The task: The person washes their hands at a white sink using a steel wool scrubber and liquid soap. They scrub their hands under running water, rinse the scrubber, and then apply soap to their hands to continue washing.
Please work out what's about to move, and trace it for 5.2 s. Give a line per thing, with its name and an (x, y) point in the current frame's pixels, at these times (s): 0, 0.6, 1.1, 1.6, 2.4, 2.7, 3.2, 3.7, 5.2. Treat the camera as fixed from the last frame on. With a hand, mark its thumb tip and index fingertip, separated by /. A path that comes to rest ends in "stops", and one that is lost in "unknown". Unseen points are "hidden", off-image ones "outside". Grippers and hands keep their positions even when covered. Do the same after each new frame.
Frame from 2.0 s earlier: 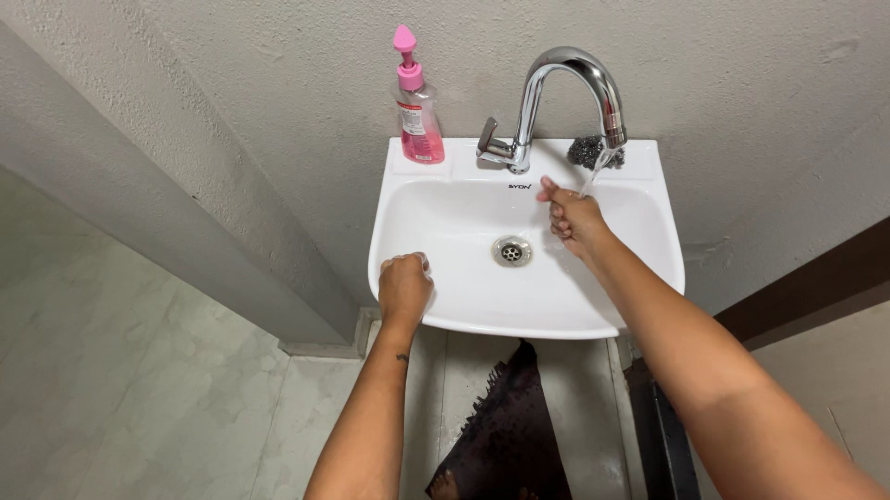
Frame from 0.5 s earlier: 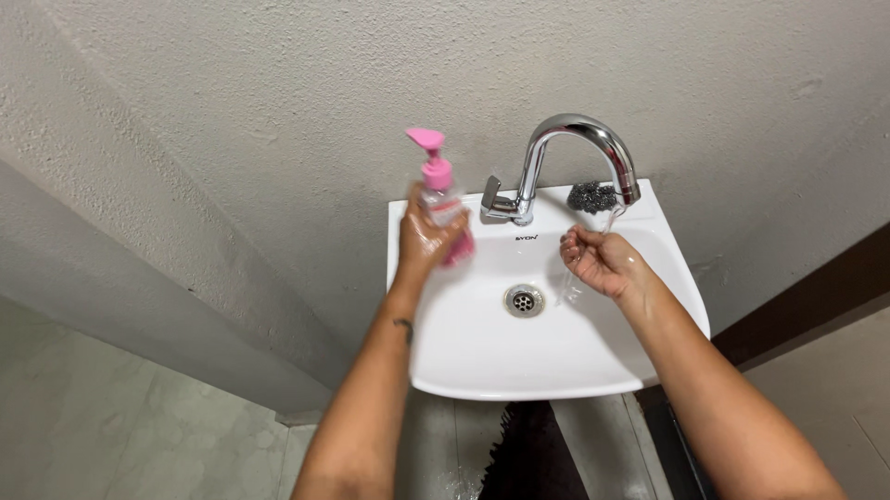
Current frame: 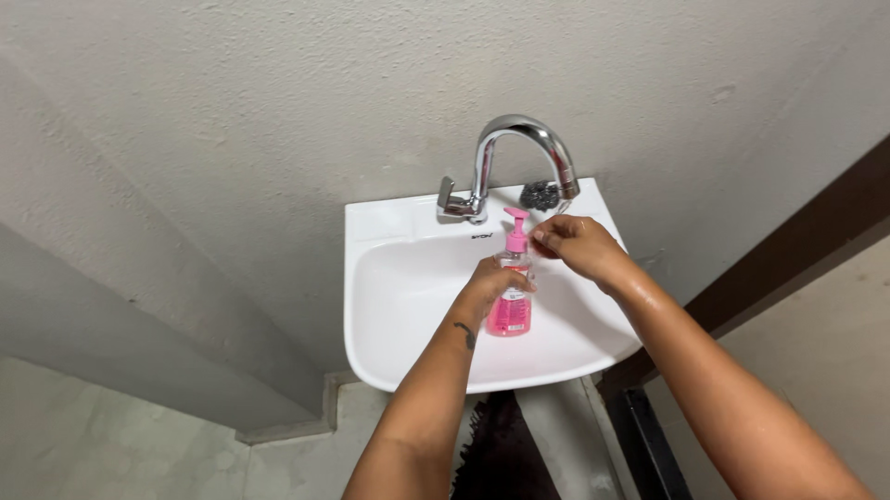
pink soap pump bottle: (512, 287) (548, 255) (562, 231) (546, 240) (521, 273) (526, 274) (593, 208) (588, 157) (585, 157)
steel wool scrubber: (541, 196) (541, 196) (541, 196) (541, 196) (541, 196) (541, 196) (541, 196) (529, 188) (517, 194)
left hand: (530, 288)/(528, 266) (562, 271)/(548, 242) (508, 231)/(538, 232) (508, 244)/(534, 258) (494, 269)/(505, 269) (508, 273)/(519, 277) (526, 216)/(527, 208) (508, 204)/(515, 183) (506, 256)/(512, 244)
right hand: (539, 233)/(535, 235) (561, 238)/(561, 227) (587, 204)/(604, 208) (557, 236)/(561, 212) (531, 251)/(545, 224) (528, 268)/(535, 230) (588, 206)/(613, 158) (590, 158)/(601, 111) (586, 224)/(586, 199)

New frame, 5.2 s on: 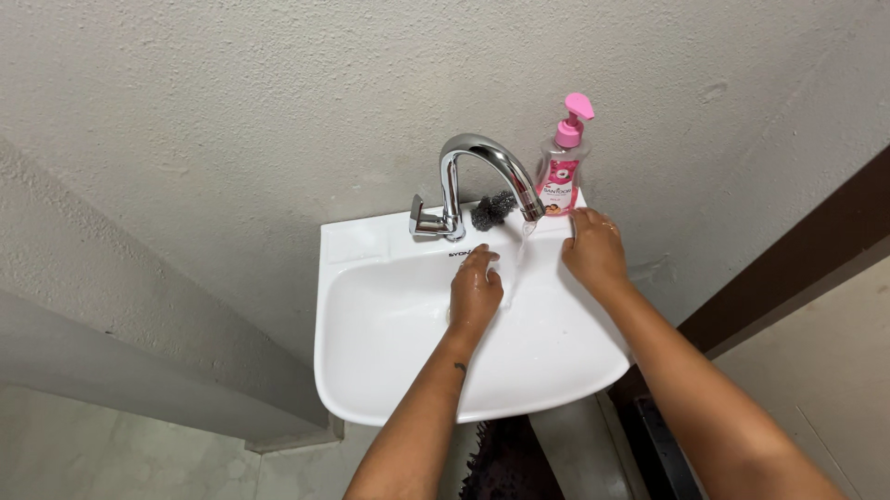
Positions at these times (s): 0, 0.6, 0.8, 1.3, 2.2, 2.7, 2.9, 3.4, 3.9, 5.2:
left hand: (489, 273)/(495, 260) (478, 291)/(486, 289) (470, 299)/(479, 299) (459, 308)/(468, 306) (454, 303)/(462, 300) (423, 283)/(432, 280) (366, 259)/(357, 246) (397, 250)/(373, 232) (420, 243)/(414, 228) (431, 229)/(430, 202)
right hand: (571, 237)/(570, 211) (515, 278)/(514, 233) (536, 257)/(546, 223) (512, 302)/(509, 250) (508, 252)/(487, 245) (529, 257)/(523, 259) (515, 259)/(510, 253) (545, 265)/(536, 259) (465, 208)/(448, 204) (541, 251)/(531, 245)

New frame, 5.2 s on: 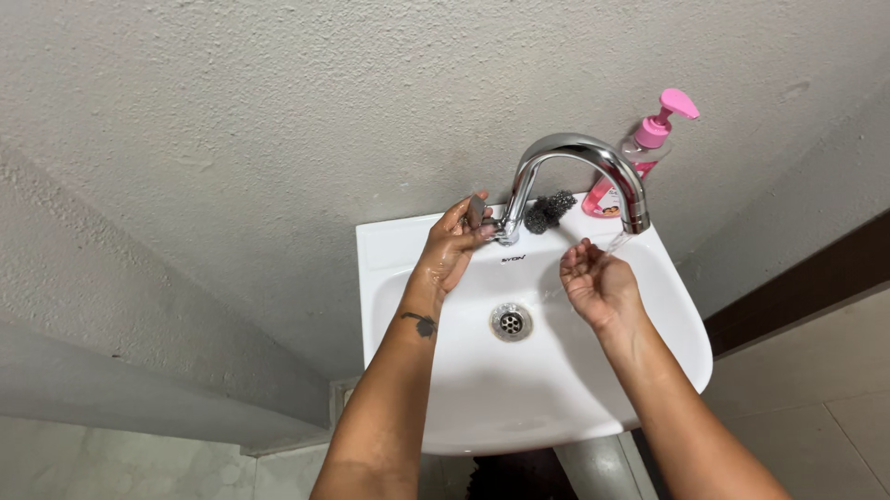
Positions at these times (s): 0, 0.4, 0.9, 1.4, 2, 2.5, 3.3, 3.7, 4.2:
left hand: (487, 229)/(483, 199) (481, 206)/(463, 195) (488, 229)/(474, 183) (472, 212)/(466, 211) (467, 235)/(458, 211) (476, 195)/(482, 198) (496, 238)/(490, 238) (498, 228)/(474, 208) (495, 224)/(475, 208)
right hand: (594, 252)/(585, 246) (519, 217)/(505, 209) (578, 235)/(569, 233) (587, 244)/(576, 236) (594, 233)/(591, 225) (507, 198)/(483, 192) (556, 254)/(549, 250) (567, 253)/(562, 247) (575, 254)/(560, 248)

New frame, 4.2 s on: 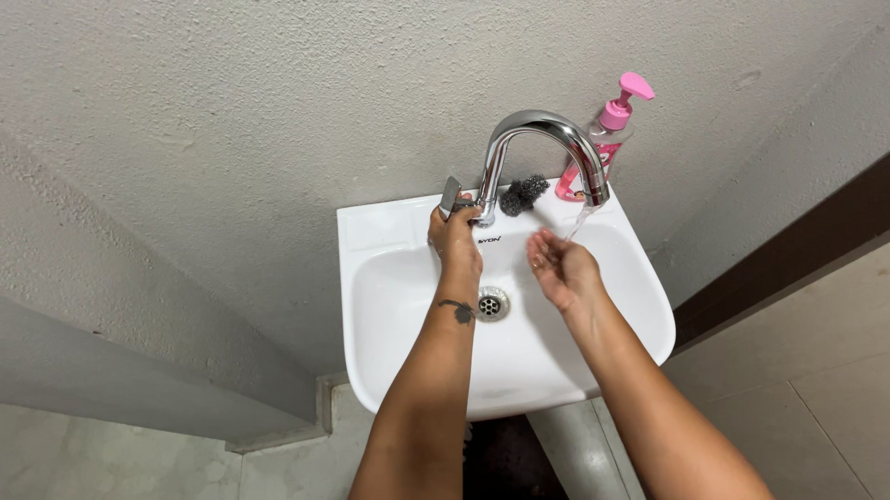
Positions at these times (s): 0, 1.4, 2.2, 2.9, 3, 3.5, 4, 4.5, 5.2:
left hand: (477, 208)/(458, 194) (484, 222)/(474, 201) (475, 232)/(474, 210) (483, 243)/(471, 221) (484, 248)/(472, 222) (474, 263)/(485, 230) (500, 267)/(511, 251) (551, 255)/(553, 266) (484, 251)/(482, 258)
right hand: (554, 237)/(540, 232) (492, 220)/(498, 214) (491, 252)/(506, 208) (486, 243)/(495, 190) (487, 232)/(481, 195) (473, 243)/(504, 182) (554, 227)/(546, 235) (558, 228)/(542, 239) (533, 181)/(510, 180)

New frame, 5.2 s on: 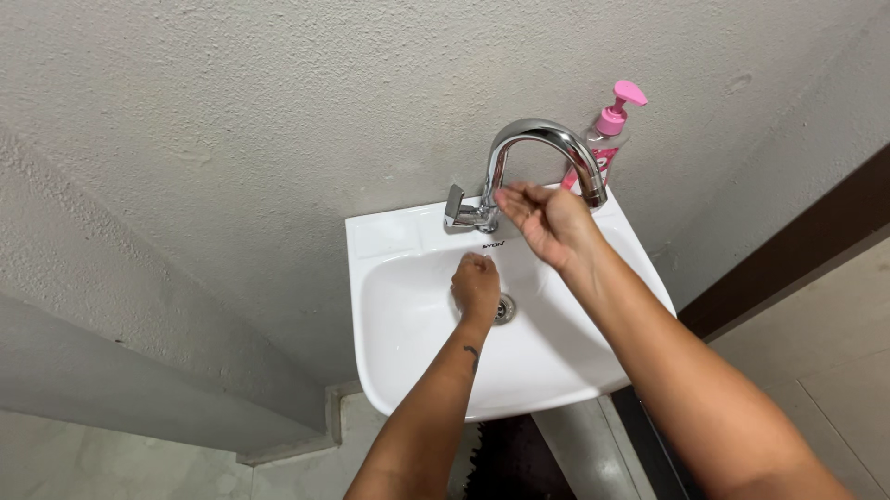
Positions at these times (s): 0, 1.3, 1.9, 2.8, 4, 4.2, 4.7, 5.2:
left hand: (488, 258)/(486, 266) (456, 254)/(463, 254) (446, 206)/(461, 199) (396, 241)/(356, 229) (435, 266)/(448, 255) (419, 280)/(432, 272) (367, 286)/(348, 261) (384, 271)/(363, 252)
right hand: (533, 189)/(511, 189) (570, 246)/(563, 240) (512, 198)/(497, 201) (442, 200)/(423, 208) (502, 256)/(510, 224) (463, 300)/(453, 263) (384, 289)/(371, 256) (367, 275)/(375, 242)

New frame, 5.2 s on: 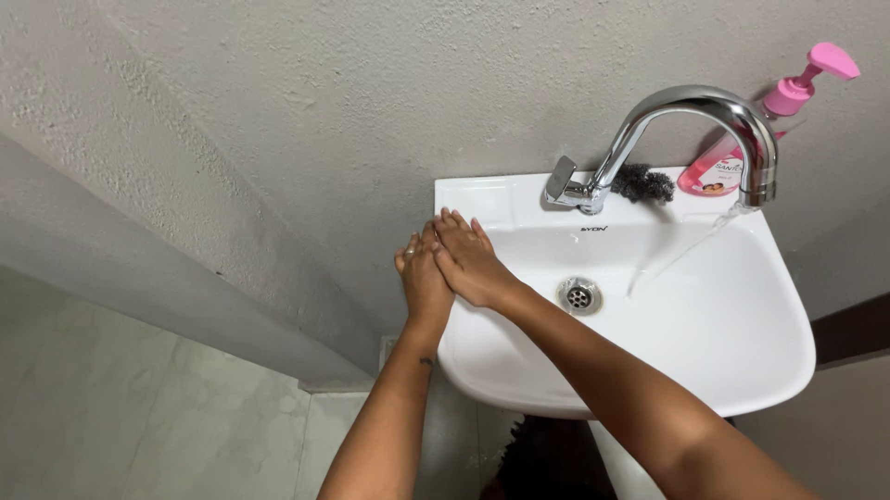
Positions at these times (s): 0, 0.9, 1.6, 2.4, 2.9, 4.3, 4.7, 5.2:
left hand: (452, 244)/(432, 220) (443, 237)/(434, 225) (444, 238)/(436, 230) (461, 287)/(494, 286) (419, 201)/(444, 202) (626, 261)/(623, 279) (610, 287)/(607, 286) (586, 277)/(563, 227)
right hand: (437, 246)/(447, 212) (456, 227)/(513, 186) (502, 252)/(565, 214) (524, 295)/(525, 284) (528, 282)/(523, 278) (688, 247)/(660, 251) (661, 239)/(633, 235) (600, 270)/(606, 268)

